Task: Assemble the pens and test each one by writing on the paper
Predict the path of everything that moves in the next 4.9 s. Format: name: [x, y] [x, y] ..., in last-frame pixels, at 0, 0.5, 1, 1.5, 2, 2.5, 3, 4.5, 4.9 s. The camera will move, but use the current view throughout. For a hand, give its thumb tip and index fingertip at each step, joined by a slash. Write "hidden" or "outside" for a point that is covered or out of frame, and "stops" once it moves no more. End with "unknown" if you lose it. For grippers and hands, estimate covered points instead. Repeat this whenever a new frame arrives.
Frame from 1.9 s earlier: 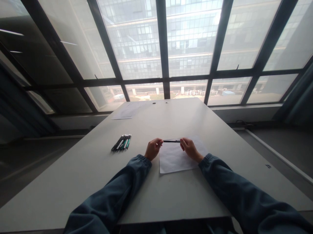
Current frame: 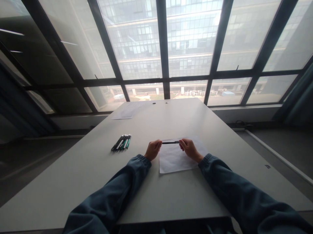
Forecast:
left hand: [162, 141]/[159, 150] [161, 140]/[158, 150] [163, 141]/[163, 138] [163, 141]/[163, 140] [162, 141]/[162, 145] [162, 140]/[161, 147] [160, 140]/[161, 148] [163, 140]/[163, 142] [163, 140]/[162, 144]

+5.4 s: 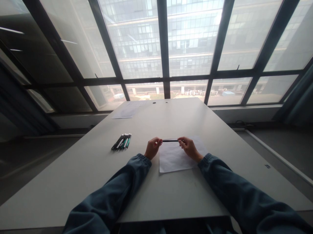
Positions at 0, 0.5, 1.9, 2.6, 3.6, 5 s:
left hand: [162, 139]/[162, 145] [162, 140]/[161, 148] [165, 142]/[166, 141] [166, 143]/[166, 142] [165, 143]/[168, 143] [167, 144]/[168, 145]
right hand: [179, 140]/[177, 140] [178, 142]/[177, 141] [180, 140]/[179, 140] [180, 140]/[178, 140] [178, 143]/[177, 144] [176, 146]/[175, 146]

